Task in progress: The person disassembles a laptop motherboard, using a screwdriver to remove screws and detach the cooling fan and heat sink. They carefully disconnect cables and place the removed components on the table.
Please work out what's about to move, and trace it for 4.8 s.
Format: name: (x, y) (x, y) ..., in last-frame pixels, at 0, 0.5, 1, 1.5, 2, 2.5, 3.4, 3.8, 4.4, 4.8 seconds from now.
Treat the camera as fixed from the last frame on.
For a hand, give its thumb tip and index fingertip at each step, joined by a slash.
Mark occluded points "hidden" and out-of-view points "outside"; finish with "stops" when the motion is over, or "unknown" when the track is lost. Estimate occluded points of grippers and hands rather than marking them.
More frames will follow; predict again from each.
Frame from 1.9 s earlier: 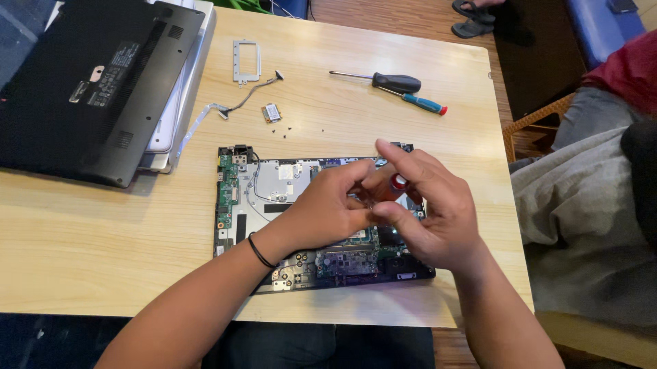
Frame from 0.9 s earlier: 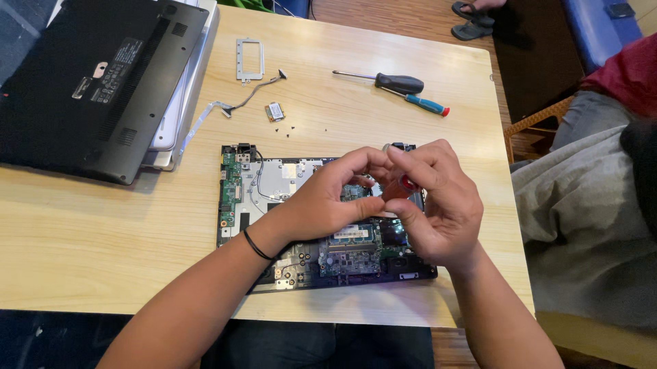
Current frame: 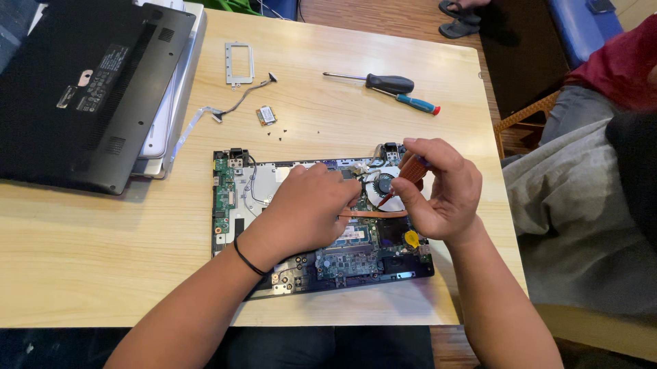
red-handled precision screwdriver: (407, 175) (406, 175) (407, 175) (407, 191) (409, 187) (394, 191) (392, 186) (395, 187) (387, 183) (386, 176)
left hand: (342, 221)/(345, 207) (340, 218)/(349, 203) (344, 222)/(348, 205) (351, 208)/(353, 196) (406, 190)/(404, 198) (354, 188)/(359, 180) (360, 188)/(355, 191) (368, 173)/(375, 175) (399, 202)/(380, 188) (401, 198)/(393, 183)
right hand: (390, 181)/(411, 140) (395, 175)/(416, 144) (396, 176)/(417, 142) (399, 171)/(414, 178) (403, 192)/(410, 187) (406, 196)/(386, 193) (387, 187)/(418, 184) (398, 188)/(377, 165) (386, 174)/(406, 170) (383, 184)/(411, 173)

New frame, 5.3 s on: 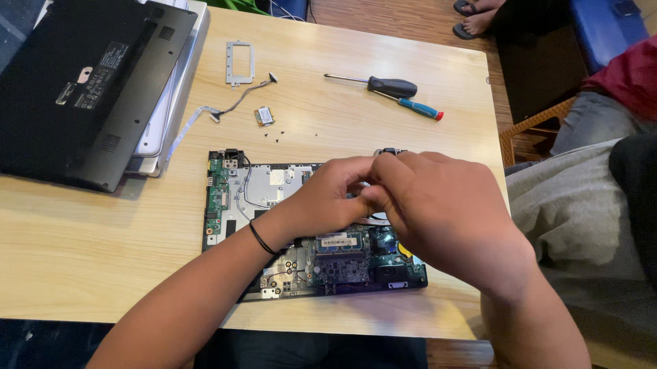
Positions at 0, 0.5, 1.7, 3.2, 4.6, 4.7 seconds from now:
red-handled precision screwdriver: (380, 189) (382, 194) (380, 195) (379, 196) (423, 183) (423, 185)
left hand: (379, 197)/(384, 198) (389, 202)/(395, 205) (388, 209)/(396, 205) (387, 213)/(389, 192) (368, 210)/(367, 218) (367, 211)/(365, 217)
right hand: (374, 190)/(388, 184) (416, 205)/(384, 193) (414, 204)/(381, 192) (419, 211)/(362, 187) (421, 181)/(413, 168) (420, 183)/(409, 170)

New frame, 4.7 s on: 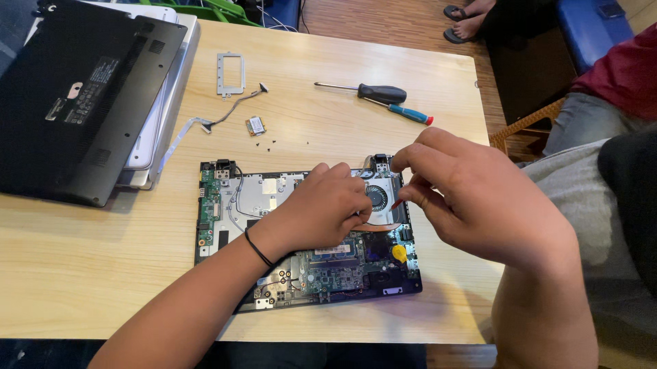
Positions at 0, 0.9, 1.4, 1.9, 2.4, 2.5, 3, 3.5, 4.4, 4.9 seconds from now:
red-handled precision screwdriver: (411, 192) (405, 206) (408, 196) (388, 199) (384, 203) (383, 203) (380, 204) (371, 204) stops
left hand: (359, 218)/(357, 224) (359, 213)/(355, 221) (367, 212)/(352, 216) (372, 210)/(384, 201) (376, 213)/(384, 207) (374, 213)/(380, 210) (373, 213)/(382, 208) (368, 216)/(370, 209) (367, 216)/(358, 213) (367, 223)/(376, 212)
right hand: (407, 190)/(396, 178) (416, 193)/(397, 181) (418, 177)/(407, 165) (397, 183)/(383, 172) (388, 187)/(374, 172) (386, 187)/(373, 175) (379, 185)/(369, 173) (378, 196)/(376, 194) (422, 221)/(368, 224) (413, 220)/(353, 212)

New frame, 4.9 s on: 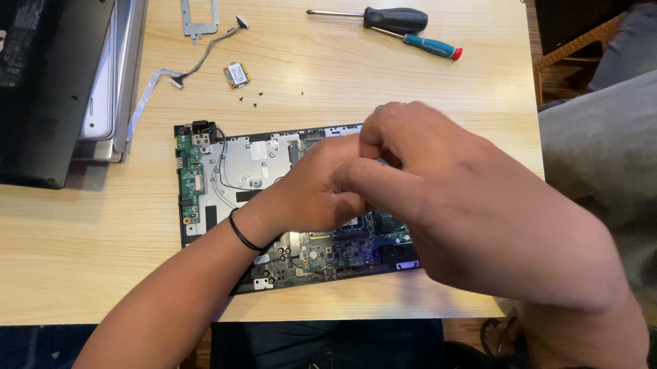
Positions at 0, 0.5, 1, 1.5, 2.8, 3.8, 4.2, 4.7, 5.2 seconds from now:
red-handled precision screwdriver: (376, 169) (371, 168) (366, 167) (413, 164) (449, 130) (431, 97) (432, 102) (437, 96) (439, 97)
left hand: (376, 194)/(388, 176) (382, 175)/(369, 185) (393, 182)/(387, 176) (362, 167)/(379, 168) (348, 163)/(363, 169) (269, 86)/(270, 85) (316, 145)/(320, 130) stops
right hand: (437, 191)/(356, 185) (462, 197)/(383, 178) (400, 168)/(398, 167) (418, 146)/(430, 130) (454, 113)/(458, 82) (434, 98)/(429, 81) (430, 94)/(436, 79) (442, 82)/(447, 77) (439, 81)/(449, 82)

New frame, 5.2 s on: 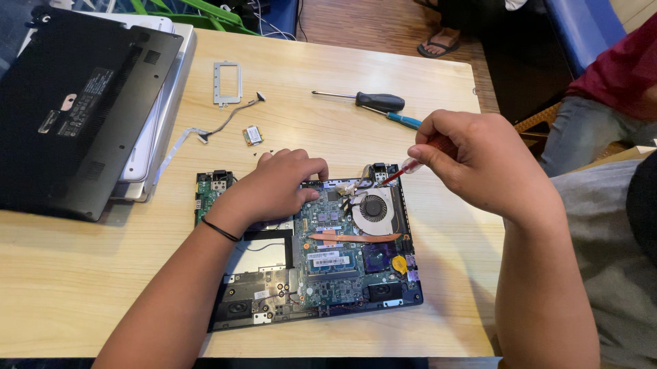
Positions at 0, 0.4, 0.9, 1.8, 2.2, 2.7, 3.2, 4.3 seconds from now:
display cable with taped connector: (353, 189) (353, 189) (353, 189) (372, 191) (368, 189) (370, 174) (377, 177) (378, 168)
left hand: (316, 197)/(321, 185) (323, 203)/(327, 190) (346, 216)/(356, 209) (333, 207)/(365, 196) (349, 191)/(340, 194) (355, 188)/(359, 172) (350, 197)/(370, 169) (354, 189)/(375, 160)
right hand: (414, 153)/(421, 154) (424, 154)/(429, 153) (417, 165)/(424, 163) (419, 173)/(427, 169) (415, 173)/(422, 170) (416, 173)/(422, 170) (418, 173)/(418, 168) (417, 173)/(423, 170)

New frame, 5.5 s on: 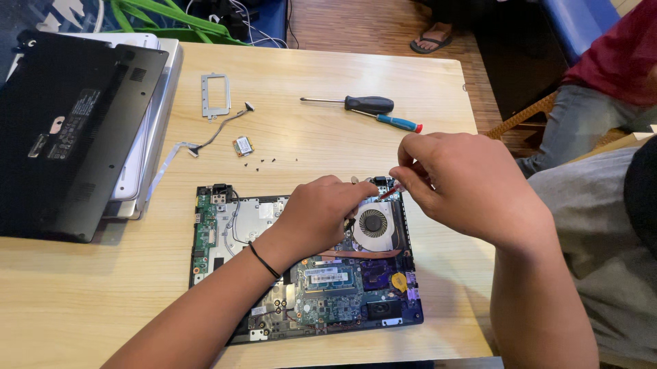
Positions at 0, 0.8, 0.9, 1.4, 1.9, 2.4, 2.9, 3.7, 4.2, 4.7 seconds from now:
red-handled precision screwdriver: (402, 183) (400, 189) (399, 188) (397, 190) (396, 185) (387, 179) (386, 175) (379, 177) (377, 182) (377, 175)
display cable with taped connector: (356, 181) (343, 174) (342, 173) (349, 182) (354, 180) (359, 178) (366, 175) stops
left hand: (337, 214)/(371, 198) (315, 182)/(329, 183) (317, 189)/(332, 190) (337, 187)/(341, 180) (386, 186)/(391, 190) (391, 188)/(394, 179) (395, 188)/(386, 173) (381, 207)/(377, 199) (381, 189)/(375, 185) (387, 192)/(380, 176)
right hand: (402, 173)/(415, 174) (438, 193)/(407, 192) (423, 187)/(401, 190) (428, 194)/(391, 188) (393, 200)/(396, 180) (375, 191)/(383, 173) (383, 177)/(403, 164) (359, 186)/(386, 177) (364, 194)/(377, 179) (384, 179)/(389, 170)

